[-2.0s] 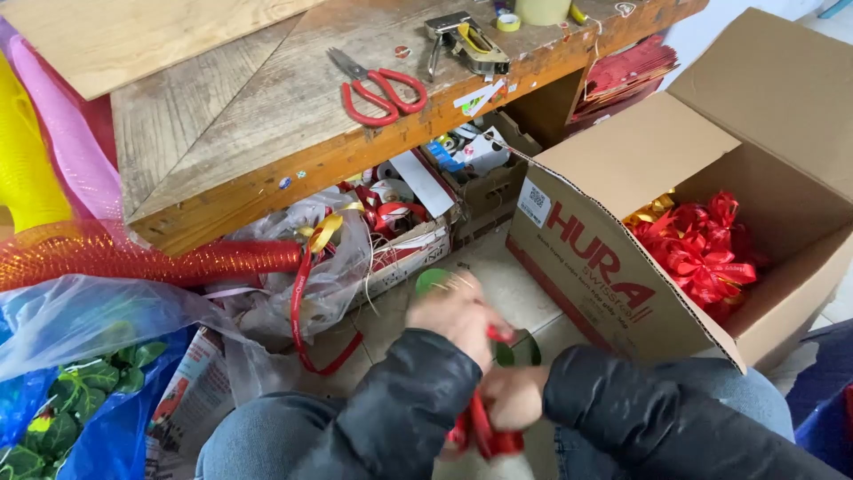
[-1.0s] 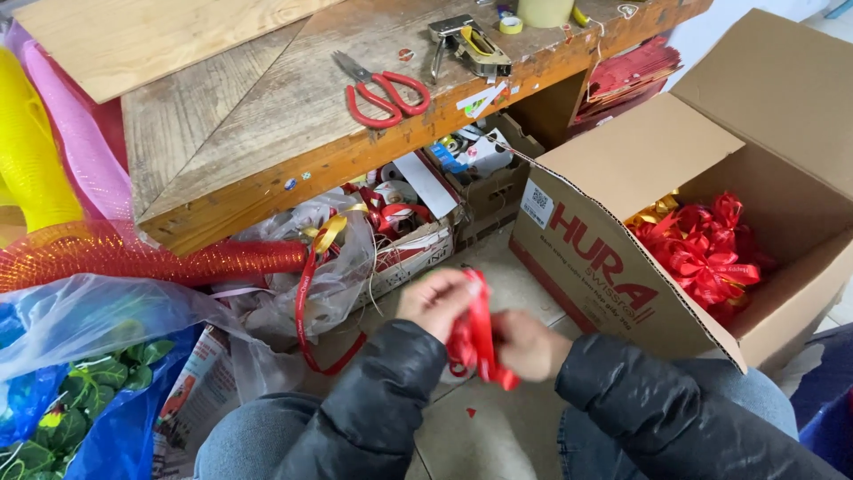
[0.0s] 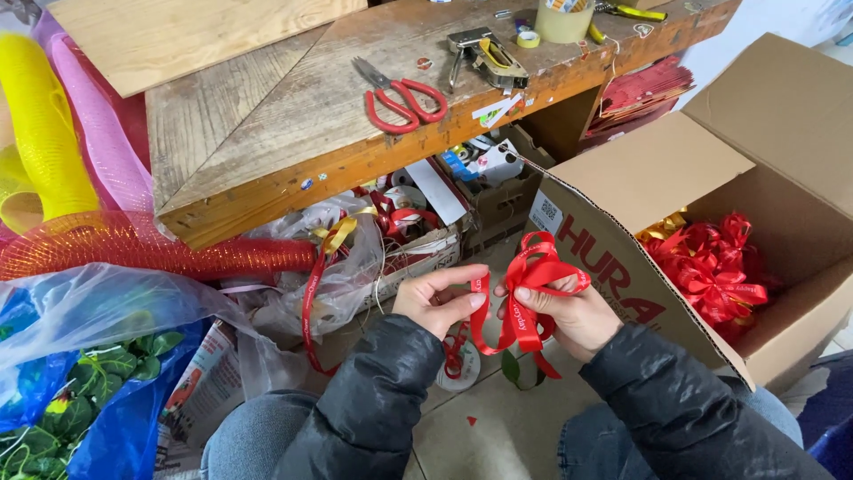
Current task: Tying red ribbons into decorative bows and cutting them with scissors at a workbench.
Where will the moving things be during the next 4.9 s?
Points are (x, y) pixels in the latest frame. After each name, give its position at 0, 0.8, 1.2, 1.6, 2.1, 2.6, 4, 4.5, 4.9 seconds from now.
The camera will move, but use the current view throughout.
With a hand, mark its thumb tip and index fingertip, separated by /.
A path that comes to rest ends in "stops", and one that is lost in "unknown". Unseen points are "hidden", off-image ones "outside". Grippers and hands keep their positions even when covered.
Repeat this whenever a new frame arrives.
red ribbon bow: (530, 291) (530, 293) (516, 300) (520, 304) (537, 311) (529, 322) (530, 299) (517, 295) (528, 295)
left hand: (486, 297)/(481, 265) (490, 302)/(489, 268) (492, 310)/(495, 273) (498, 309)/(505, 275) (490, 301)/(485, 273) (498, 303)/(492, 274) (481, 303)/(487, 276) (488, 308)/(494, 280) (490, 303)/(494, 265)
right hand: (508, 295)/(506, 263) (508, 292)/(509, 279) (495, 299)/(498, 281) (492, 307)/(493, 279) (515, 318)/(506, 302) (516, 331)/(502, 310) (524, 310)/(517, 295) (506, 307)/(507, 293) (510, 307)/(516, 288)

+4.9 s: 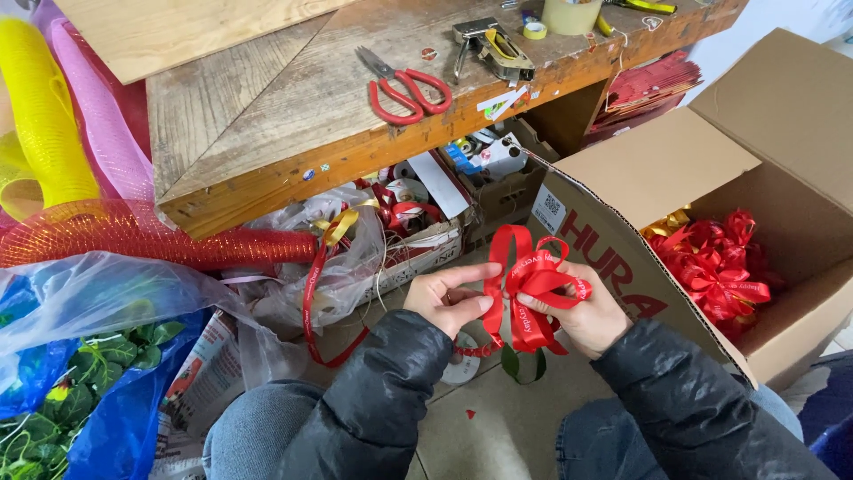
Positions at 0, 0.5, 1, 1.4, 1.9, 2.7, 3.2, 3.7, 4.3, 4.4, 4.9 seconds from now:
red ribbon bow: (530, 289) (513, 298) (562, 259) (646, 217) (541, 271) (513, 359) (492, 398) (482, 402) (498, 297) (517, 287) (528, 273)
left hand: (492, 297)/(497, 259) (498, 304)/(508, 269) (476, 313)/(488, 285) (489, 324)/(485, 326) (447, 297)/(450, 306) (523, 321)/(531, 351) (509, 321)/(507, 319) (486, 311)/(502, 317) (467, 258)/(468, 244) (469, 280)/(475, 263) (476, 337)/(474, 296)
right hand: (512, 301)/(518, 283) (493, 309)/(495, 286) (542, 254)/(549, 250) (630, 221)/(632, 209) (557, 296)/(560, 302) (509, 378)/(507, 374) (500, 398)/(480, 407) (486, 411)/(462, 412) (496, 302)/(486, 294) (516, 290)/(510, 278) (510, 280)/(515, 269)

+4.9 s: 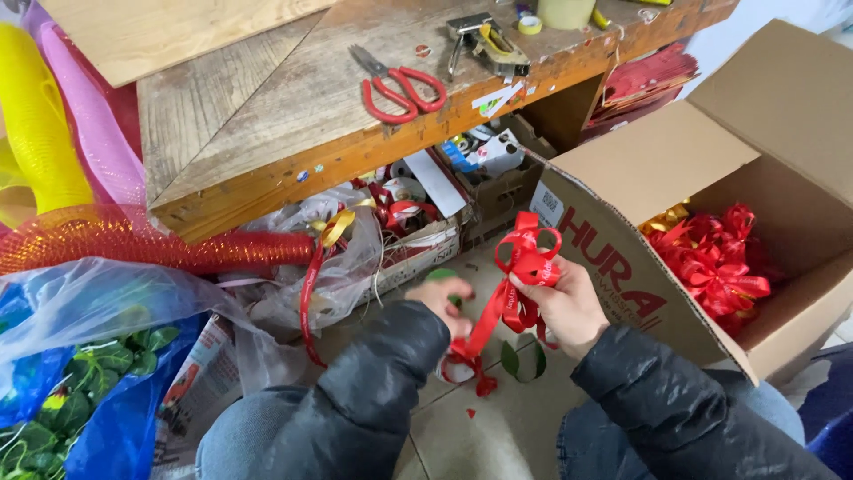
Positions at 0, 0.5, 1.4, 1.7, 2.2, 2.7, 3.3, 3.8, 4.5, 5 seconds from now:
red ribbon bow: (525, 272) (518, 283) (519, 283) (527, 277) (519, 282) (527, 276) (523, 278) (518, 281) stops
left hand: (474, 337)/(472, 295) (468, 274)/(466, 255) (482, 288)/(484, 254) (483, 269)/(471, 242) (478, 276)/(476, 259) (479, 283)/(476, 248) (486, 289)/(487, 255) (485, 293)/(491, 258) (488, 299)/(503, 266) (489, 284)/(484, 277)
right hand: (507, 280)/(511, 268) (500, 283)/(502, 276) (501, 283)/(502, 268) (501, 276)/(511, 270) (498, 286)/(501, 273) (505, 275)/(509, 259) (512, 272)/(507, 262) (499, 283)/(507, 280) (483, 294)/(492, 272) (498, 285)/(502, 278)

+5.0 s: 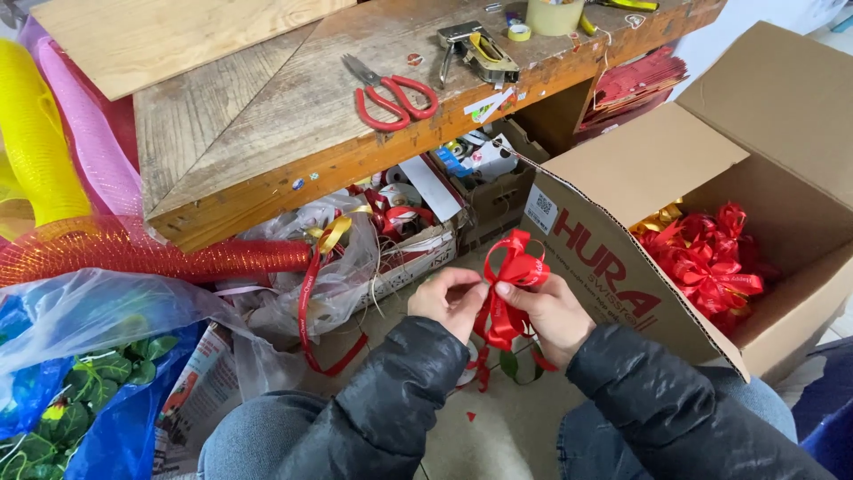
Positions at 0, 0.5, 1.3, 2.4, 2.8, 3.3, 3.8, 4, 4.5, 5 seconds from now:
red ribbon bow: (508, 288) (504, 294) (494, 280) (480, 278) (449, 264) (386, 245) (358, 247) (349, 239) (343, 220) (336, 217)
gold twist tie: hidden hidden hidden hidden hidden hidden hidden (440, 289) (361, 214) (298, 221)
left hand: (483, 288)/(478, 281) (490, 287)/(482, 285) (491, 284)/(481, 278) (472, 284)/(473, 277) (444, 265)/(447, 266) (382, 242)/(381, 243) (348, 249)/(355, 247) (341, 244)/(349, 242) (334, 227)/(346, 224) (331, 222)/(335, 220)
right hand: (492, 289)/(496, 282) (477, 300)/(489, 281) (484, 274)/(487, 274) (546, 213)/(540, 178) (529, 237)/(547, 201) (478, 263)/(477, 255) (427, 305)/(442, 297) (441, 303)/(442, 302) (393, 276)/(388, 271) (384, 94)/(392, 83)

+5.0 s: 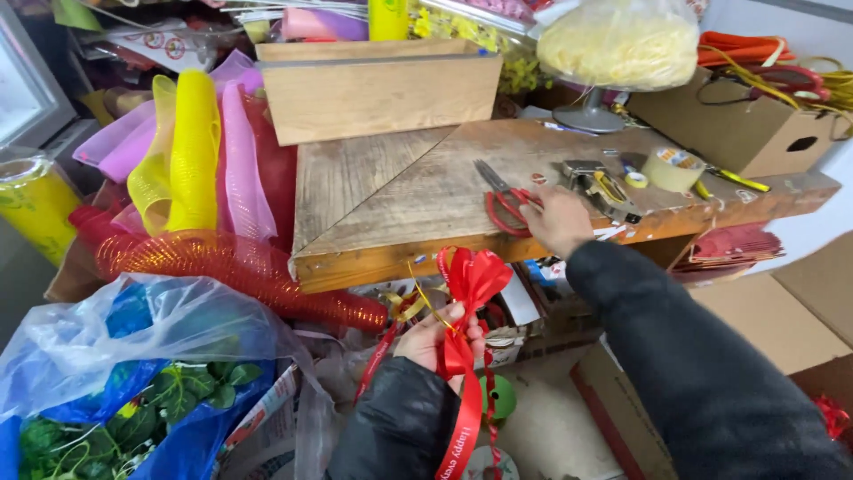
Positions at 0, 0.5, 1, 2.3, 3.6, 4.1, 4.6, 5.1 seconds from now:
red ribbon bow: (465, 307) (450, 301) (466, 312) (502, 331) (552, 372) (602, 399) (604, 405) (586, 381)
red-handled scissors: (508, 199) (562, 287) (554, 441) (508, 212) stops
gold twist tie: (429, 300) (418, 293) (430, 304) (489, 349) (551, 364) (581, 404) (585, 392) (588, 380)
left hand: (461, 310)/(462, 309) (445, 300)/(446, 300) (457, 314)/(465, 312) (500, 330)/(498, 329) (551, 368)/(538, 370) (566, 391)/(564, 385) (580, 398)/(587, 391) (563, 366)/(560, 364)
right hand: (523, 207)/(530, 198) (566, 317)/(557, 313) (591, 453)/(514, 446) (591, 352)/(573, 352) (632, 403)/(612, 397) (611, 415)/(604, 382) (629, 406)/(616, 397) (629, 410)/(620, 396)

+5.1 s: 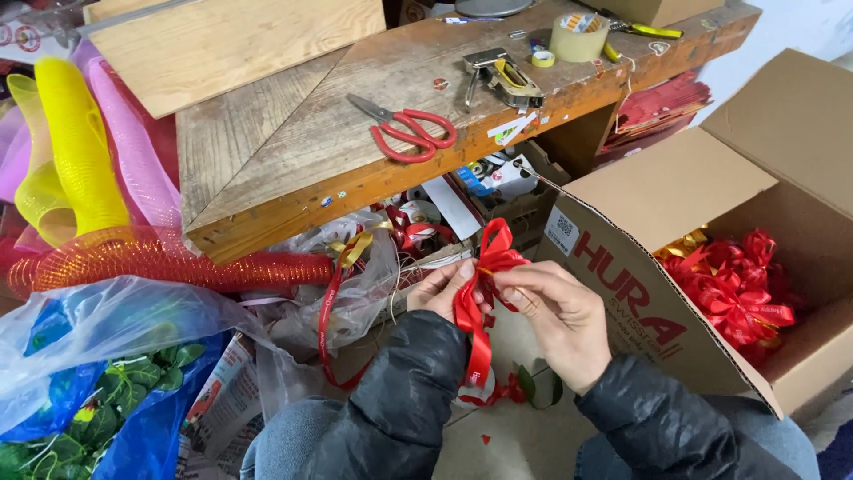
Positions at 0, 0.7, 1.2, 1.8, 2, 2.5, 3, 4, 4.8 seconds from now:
red ribbon bow: (484, 272) (489, 279) (517, 301) (528, 282) (495, 270) (507, 281) (504, 270) (508, 279) (500, 297)
gold twist tie: (485, 271) (489, 279) (538, 263) (526, 295) (512, 276) hidden hidden (523, 297) (501, 300)
left hand: (471, 264)/(473, 263) (481, 270)/(479, 267) (522, 293)/(516, 272) (512, 309)/(520, 312) (491, 285)/(479, 288) (488, 299)/(483, 302) (492, 287)/(470, 301) (497, 293)/(476, 307) (496, 310)/(479, 316)
right hand: (509, 287)/(498, 277) (504, 296)/(492, 292) (534, 268)/(528, 271) (529, 287)/(542, 306) (545, 261)/(556, 245) (524, 295)/(510, 295) (532, 276)/(533, 267) (535, 289)/(524, 294) (643, 243)/(632, 233)

